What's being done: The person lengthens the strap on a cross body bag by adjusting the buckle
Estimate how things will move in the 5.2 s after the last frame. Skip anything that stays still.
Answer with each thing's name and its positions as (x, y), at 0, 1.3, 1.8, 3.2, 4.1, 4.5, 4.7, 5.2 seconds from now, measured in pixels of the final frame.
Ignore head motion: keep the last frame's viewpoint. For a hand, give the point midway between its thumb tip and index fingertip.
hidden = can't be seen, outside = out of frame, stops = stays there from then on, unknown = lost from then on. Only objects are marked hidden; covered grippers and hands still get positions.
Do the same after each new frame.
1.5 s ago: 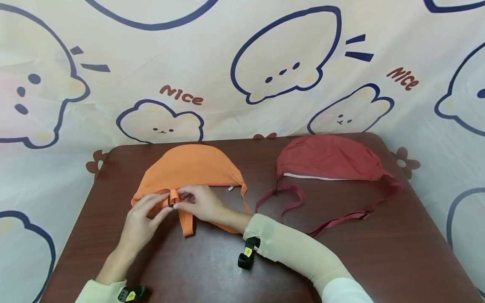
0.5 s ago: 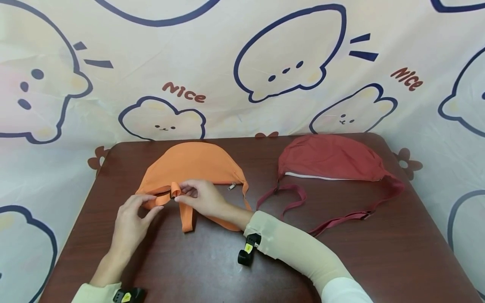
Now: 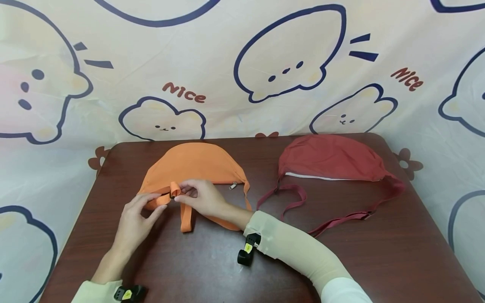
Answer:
right hand: (172, 193) (165, 201) (164, 201) (163, 199) (172, 200) (178, 201) (184, 201) (199, 198)

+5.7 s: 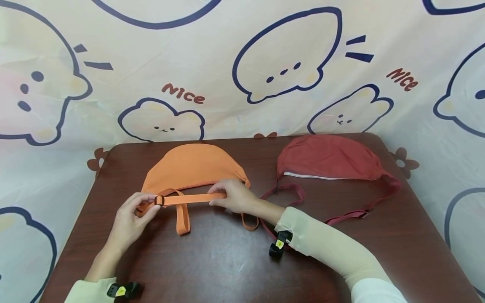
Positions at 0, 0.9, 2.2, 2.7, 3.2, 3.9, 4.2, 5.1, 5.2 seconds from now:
left hand: (153, 203) (153, 214) (135, 199) (134, 198) (129, 188) (127, 179) (128, 178) stops
right hand: (203, 199) (204, 214) (182, 231) (182, 250) (202, 274) (206, 283) (191, 267) (180, 257) (180, 257)

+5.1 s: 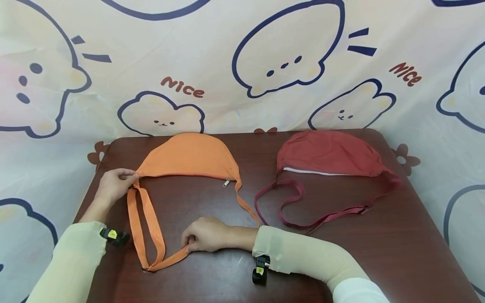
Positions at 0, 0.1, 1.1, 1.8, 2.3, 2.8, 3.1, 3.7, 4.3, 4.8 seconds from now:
left hand: (131, 175) (131, 175) (126, 169) (184, 172) (237, 177) (298, 186) (325, 194) (348, 217) (342, 212) (351, 190)
right hand: (179, 251) (180, 250) (194, 232) (247, 207) (297, 197) (335, 199) (350, 203) (361, 210) (366, 209) (377, 190)

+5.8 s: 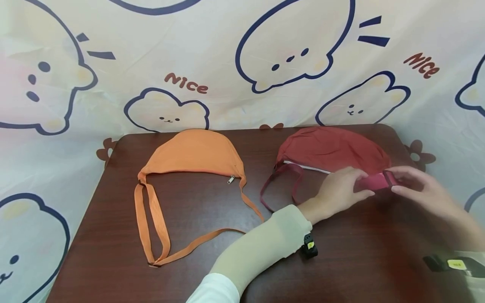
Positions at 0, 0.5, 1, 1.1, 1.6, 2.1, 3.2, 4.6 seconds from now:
right hand: (383, 179) (381, 179) (382, 180) (381, 181) (380, 182) (379, 182) (375, 182) (374, 184)

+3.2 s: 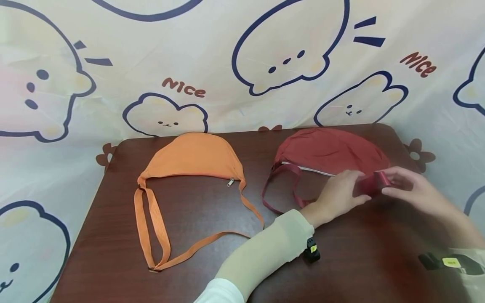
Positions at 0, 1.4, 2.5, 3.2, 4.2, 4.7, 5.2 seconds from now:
left hand: (364, 187) (370, 185) (351, 194) (363, 193) (371, 185) (359, 187) (355, 191)

